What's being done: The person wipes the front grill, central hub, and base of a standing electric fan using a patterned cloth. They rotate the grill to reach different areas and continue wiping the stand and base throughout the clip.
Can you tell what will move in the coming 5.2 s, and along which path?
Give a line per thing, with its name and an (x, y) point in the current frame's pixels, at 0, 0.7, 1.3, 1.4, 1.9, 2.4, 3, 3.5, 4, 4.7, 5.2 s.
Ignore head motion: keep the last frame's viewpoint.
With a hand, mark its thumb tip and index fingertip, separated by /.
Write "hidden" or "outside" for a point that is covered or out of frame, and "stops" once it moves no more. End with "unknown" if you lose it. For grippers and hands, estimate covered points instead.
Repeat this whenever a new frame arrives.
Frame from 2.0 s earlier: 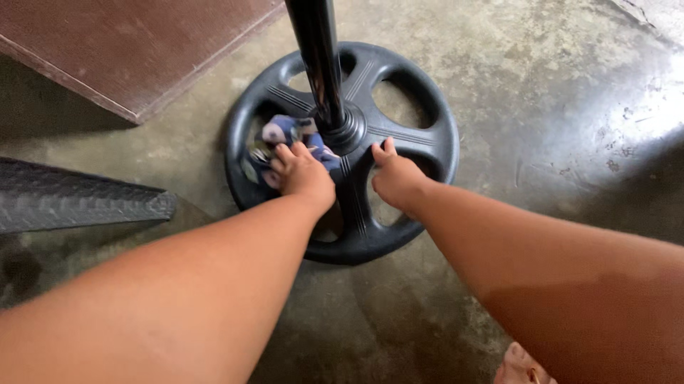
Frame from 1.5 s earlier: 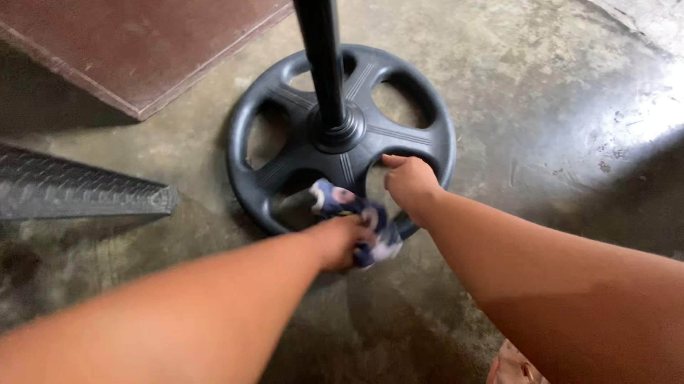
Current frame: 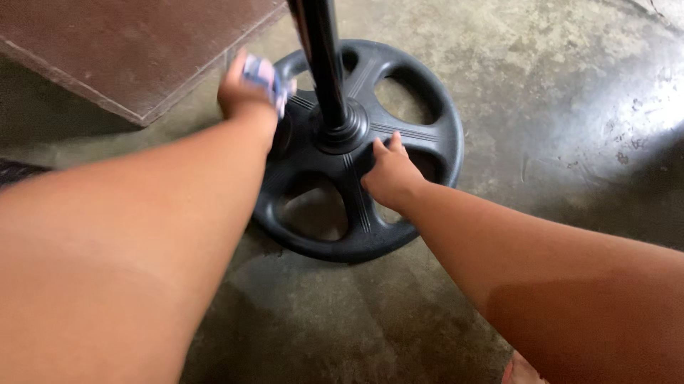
navy patterned cloth: (267, 81) (245, 144) (411, 110) (415, 76) (439, 126) (338, 45) outside outside (307, 119) outside (293, 97)
left hand: (296, 108)/(292, 85) (274, 158)/(269, 144) (381, 133)/(373, 104) (376, 137)/(377, 113) (351, 164)/(360, 162) (308, 132)/(310, 94) (286, 61)/(303, 5) (291, 48)/outside (317, 72)/(312, 72) outside (335, 126)/(324, 139)
right hand: (370, 181)/(380, 140) (384, 173)/(369, 139) (425, 97)/(435, 81) (412, 91)/(419, 71) (410, 183)/(431, 134) (347, 87)/(336, 29) outside outside (333, 90)/(301, 86) (352, 56)/outside (399, 128)/(384, 71)

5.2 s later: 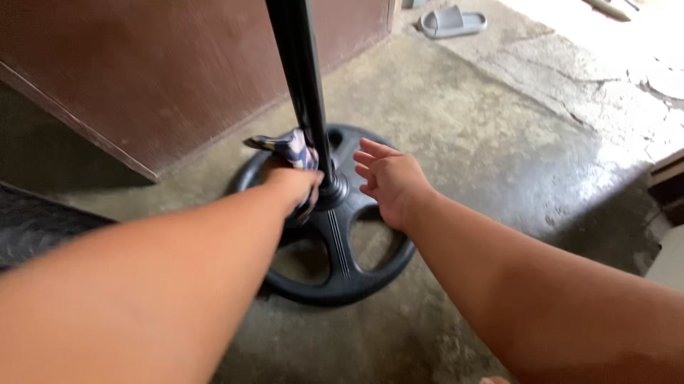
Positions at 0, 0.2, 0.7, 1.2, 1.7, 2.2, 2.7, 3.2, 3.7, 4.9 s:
navy patterned cloth: (294, 155) (290, 151) (354, 212) (360, 169) (341, 174) (363, 192) (479, 76) hidden hidden hidden
left hand: (324, 178)/(314, 187) (291, 170)/(276, 155) (358, 234)/(361, 202) (306, 191)/(307, 175) (312, 206)/(317, 182) (347, 164)/(352, 174) (441, 44)/(423, 57) unknown
right hand: (369, 181)/(361, 142) (386, 199)/(376, 170) (359, 193)/(363, 188) (358, 146)/(368, 132) (336, 208)/(332, 174) (343, 142)/(339, 133) outside/(461, 23) unknown

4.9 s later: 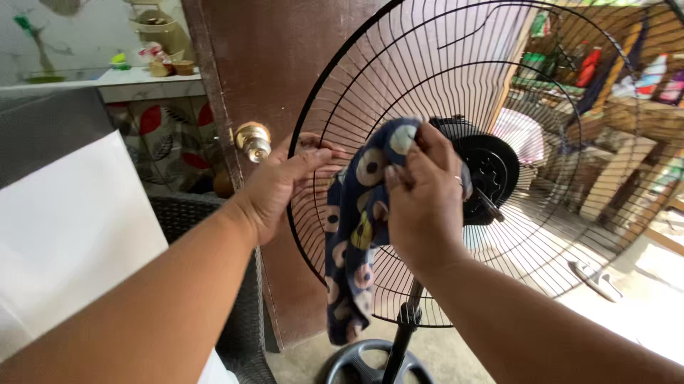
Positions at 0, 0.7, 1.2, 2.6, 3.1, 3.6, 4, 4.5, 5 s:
navy patterned cloth: (361, 213) (385, 181) (414, 171) (369, 218) (365, 236) (380, 273) (382, 243) (373, 250) (492, 339)
black standing fan's head with wire grill: (478, 176) (490, 183) (487, 180) (477, 174) (475, 175) (461, 189) (469, 173) (482, 176) (451, 185)
left hand: (332, 152)/(336, 143) (334, 133)/(360, 136) (343, 132)/(368, 145) (326, 166)/(342, 161) (323, 171)/(338, 159) (313, 227)/(327, 216) (319, 210)/(331, 188) (312, 223)/(322, 191) (311, 228)/(312, 223)
right hand: (385, 170)/(393, 139) (392, 236)/(360, 183) (399, 229)/(397, 162) (379, 259)/(355, 206) (385, 277)/(353, 221) (394, 300)/(369, 249) (391, 268)/(369, 223) (379, 263)/(356, 233) (498, 336)/(431, 300)

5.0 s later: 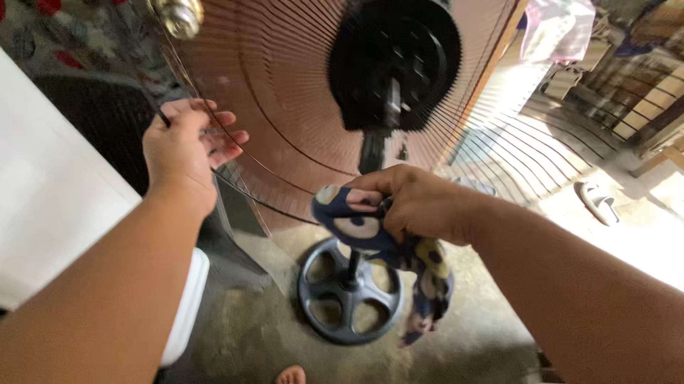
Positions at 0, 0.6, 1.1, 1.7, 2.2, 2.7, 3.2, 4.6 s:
navy patterned cloth: (385, 237) (459, 195) (442, 179) (443, 150) (477, 25) (460, 19) (440, 38) (447, 41)
black standing fan's head with wire grill: (393, 69) (395, 73) (400, 50) (353, 31) (412, 20) (430, 31) (402, 47) (416, 51)
left hand: (204, 112)/(207, 105) (204, 113)/(214, 118) (195, 111)/(206, 115) (187, 132)/(193, 138) (361, 34)/(357, 46) (386, 37)/(382, 64) (358, 62)/(359, 85) (365, 59)/(360, 85)
right hand: (389, 234)/(335, 197) (472, 161)/(484, 94) (447, 148)/(481, 66) (446, 106)/(439, 52) (491, 28)/outside (455, 53)/(454, 11) (430, 66)/(429, 46) (443, 51)/(444, 26)

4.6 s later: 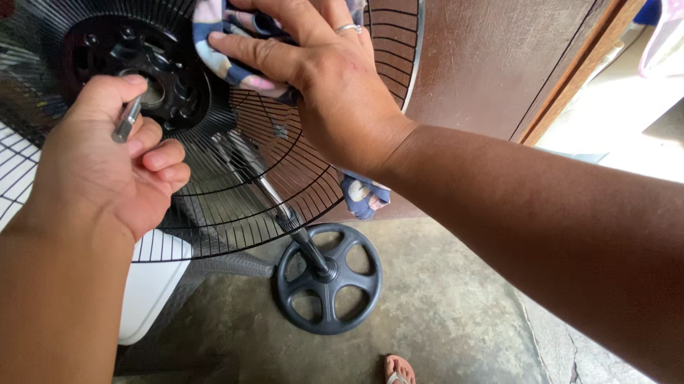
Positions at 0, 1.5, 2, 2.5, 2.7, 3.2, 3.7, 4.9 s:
navy patterned cloth: (262, 64) (278, 106) (300, 168) (275, 214) (248, 197) (239, 198) (314, 161) (334, 152)
black standing fan's head with wire grill: (139, 80) (122, 80) (119, 96) (119, 96) (109, 103) (117, 102) (114, 85) (126, 95)
left hand: (137, 79)/(122, 115) (161, 73)/(155, 124) (127, 130)/(177, 174) (232, 177)/(242, 167) (208, 170)/(187, 164) (210, 165)/(172, 171) (319, 155)/(300, 142) (327, 152)/(327, 120)
right hand: (275, 78)/(217, 42) (295, 138)/(218, 97) (319, 182)/(252, 151) (407, 210)/(389, 196) (372, 126)/(356, 61) (367, 66)/(343, 67) (355, 62)/(331, 65) (357, 63)/(334, 66)

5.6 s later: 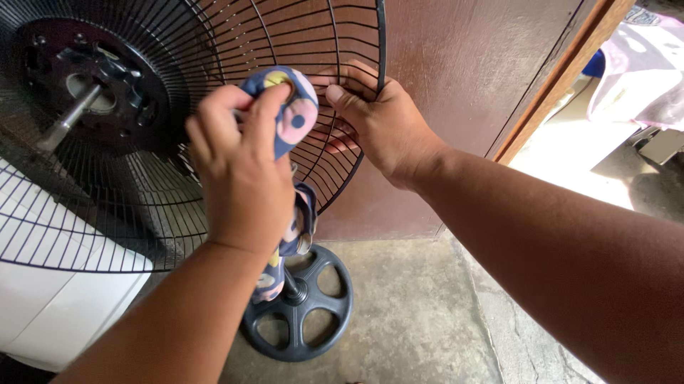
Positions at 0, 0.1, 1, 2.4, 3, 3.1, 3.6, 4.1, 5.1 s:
navy patterned cloth: (289, 133) (296, 138) (211, 179) (249, 149) (246, 152) (240, 143) (256, 141) (292, 133) (289, 129)
black standing fan's head with wire grill: (92, 93) (93, 91) (53, 88) (61, 86) (80, 92) (84, 88) (83, 84) (75, 84) (88, 88)
left hand: (284, 148)/(280, 97) (292, 161)/(285, 96) (207, 166)/(157, 119) (245, 148)/(213, 74) (234, 140)/(203, 76) (228, 137)/(192, 72) (250, 139)/(217, 64) (287, 162)/(278, 90) (286, 154)/(271, 86)

